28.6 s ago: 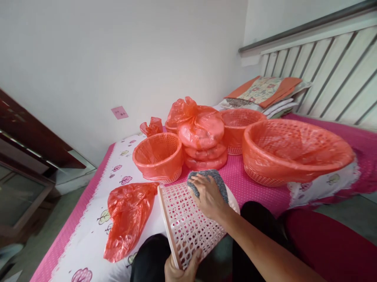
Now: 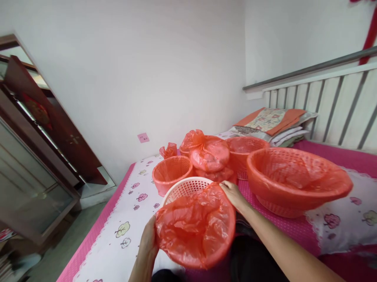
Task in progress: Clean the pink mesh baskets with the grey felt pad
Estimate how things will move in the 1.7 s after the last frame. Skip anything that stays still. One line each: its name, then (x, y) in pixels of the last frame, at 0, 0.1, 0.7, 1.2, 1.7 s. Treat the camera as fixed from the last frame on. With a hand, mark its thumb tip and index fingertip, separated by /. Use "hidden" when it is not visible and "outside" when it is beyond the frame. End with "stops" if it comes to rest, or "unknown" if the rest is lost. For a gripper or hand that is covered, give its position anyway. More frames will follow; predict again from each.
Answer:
red plastic bag: (196, 226) (199, 225) (200, 235) (199, 228) (197, 227)
left hand: (164, 214)/(166, 214) (161, 218)/(161, 218) (183, 209)/(183, 205) (176, 200)/(172, 204) (171, 194)/(162, 207)
right hand: (219, 184)/(220, 189) (223, 187)/(223, 191) (199, 198)/(202, 203) (210, 186)/(203, 182) (208, 182)/(213, 187)

